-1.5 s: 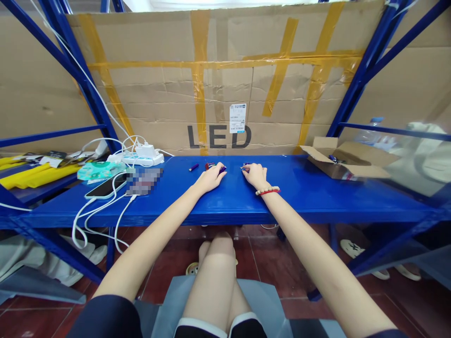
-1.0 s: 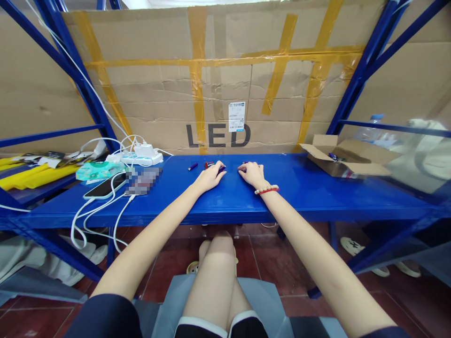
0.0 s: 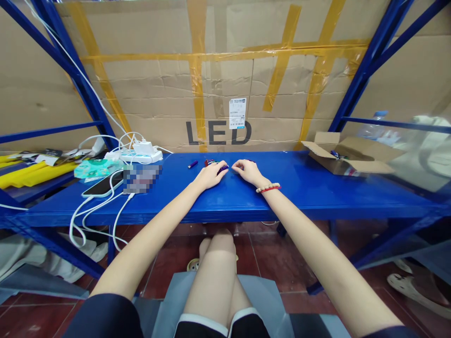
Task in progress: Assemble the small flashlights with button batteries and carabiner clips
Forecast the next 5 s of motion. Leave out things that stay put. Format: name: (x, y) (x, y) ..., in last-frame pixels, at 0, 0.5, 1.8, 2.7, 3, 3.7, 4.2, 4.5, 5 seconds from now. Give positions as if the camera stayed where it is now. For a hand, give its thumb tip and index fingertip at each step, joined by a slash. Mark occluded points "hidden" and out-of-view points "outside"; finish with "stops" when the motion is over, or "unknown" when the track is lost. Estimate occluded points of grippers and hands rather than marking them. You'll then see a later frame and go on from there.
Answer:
right hand: (233, 167)/(232, 169) (233, 171)/(233, 170) (239, 161)/(236, 164) (229, 161)/(228, 160) (228, 162)/(228, 161) (228, 165)/(227, 165) stops

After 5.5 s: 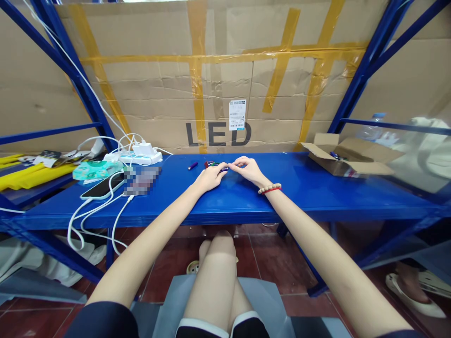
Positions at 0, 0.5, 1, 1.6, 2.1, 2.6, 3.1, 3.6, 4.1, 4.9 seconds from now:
right hand: (228, 165)/(231, 168) (227, 170)/(232, 174) (228, 173)/(238, 179) (229, 168)/(230, 165) (228, 169)/(229, 167) (228, 171)/(230, 171) (228, 171)/(230, 171) (230, 173)/(231, 174) (230, 174)/(230, 175) (229, 169)/(229, 164)

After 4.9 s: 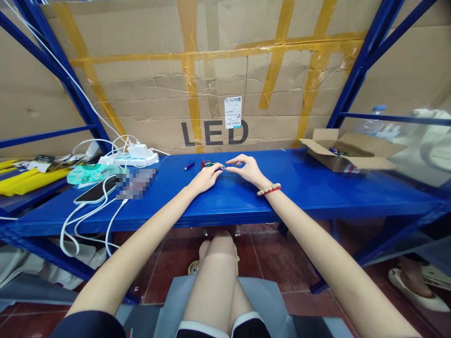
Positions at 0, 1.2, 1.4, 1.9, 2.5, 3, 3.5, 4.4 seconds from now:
right hand: (226, 169)/(226, 164) (228, 183)/(232, 179) (229, 182)/(231, 179) (230, 181)/(232, 177) (231, 178)/(228, 177) (226, 167)/(224, 167) (225, 166)/(226, 168) (228, 175)/(231, 177)

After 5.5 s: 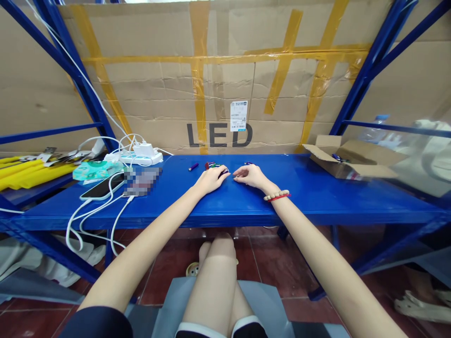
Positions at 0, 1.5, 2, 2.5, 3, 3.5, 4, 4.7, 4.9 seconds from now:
right hand: (234, 180)/(233, 176) (236, 174)/(233, 172) (235, 176)/(234, 173) (235, 175)/(235, 173) (234, 173)/(235, 172) (234, 174)/(236, 171) (237, 169)/(236, 169) (232, 168)/(233, 169) (231, 169)/(232, 170)

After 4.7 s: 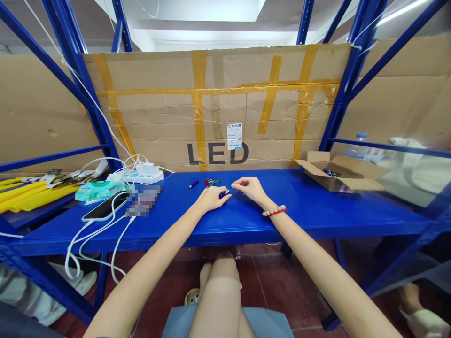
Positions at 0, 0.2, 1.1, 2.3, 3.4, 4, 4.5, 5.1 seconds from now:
left hand: (231, 194)/(228, 196) (231, 195)/(228, 195) (229, 191)/(230, 190) (229, 189)/(230, 187) (228, 190)/(229, 191) (229, 194)/(232, 193) (230, 193)/(232, 192) (226, 187)/(231, 185)
right hand: (232, 185)/(233, 186) (231, 186)/(231, 187) (230, 187)/(231, 187) (230, 185)/(231, 186) (229, 188)/(231, 189) (230, 193)/(233, 194) (230, 190)/(234, 196) (230, 185)/(231, 183)

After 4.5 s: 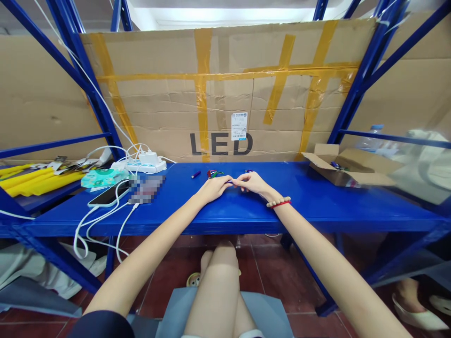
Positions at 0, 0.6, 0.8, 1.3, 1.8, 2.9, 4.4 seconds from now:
right hand: (231, 181)/(235, 187) (232, 176)/(233, 174) (232, 176)/(232, 175) (232, 179)/(232, 176) (232, 179)/(233, 178) (231, 179)/(233, 180) (232, 177)/(232, 176)

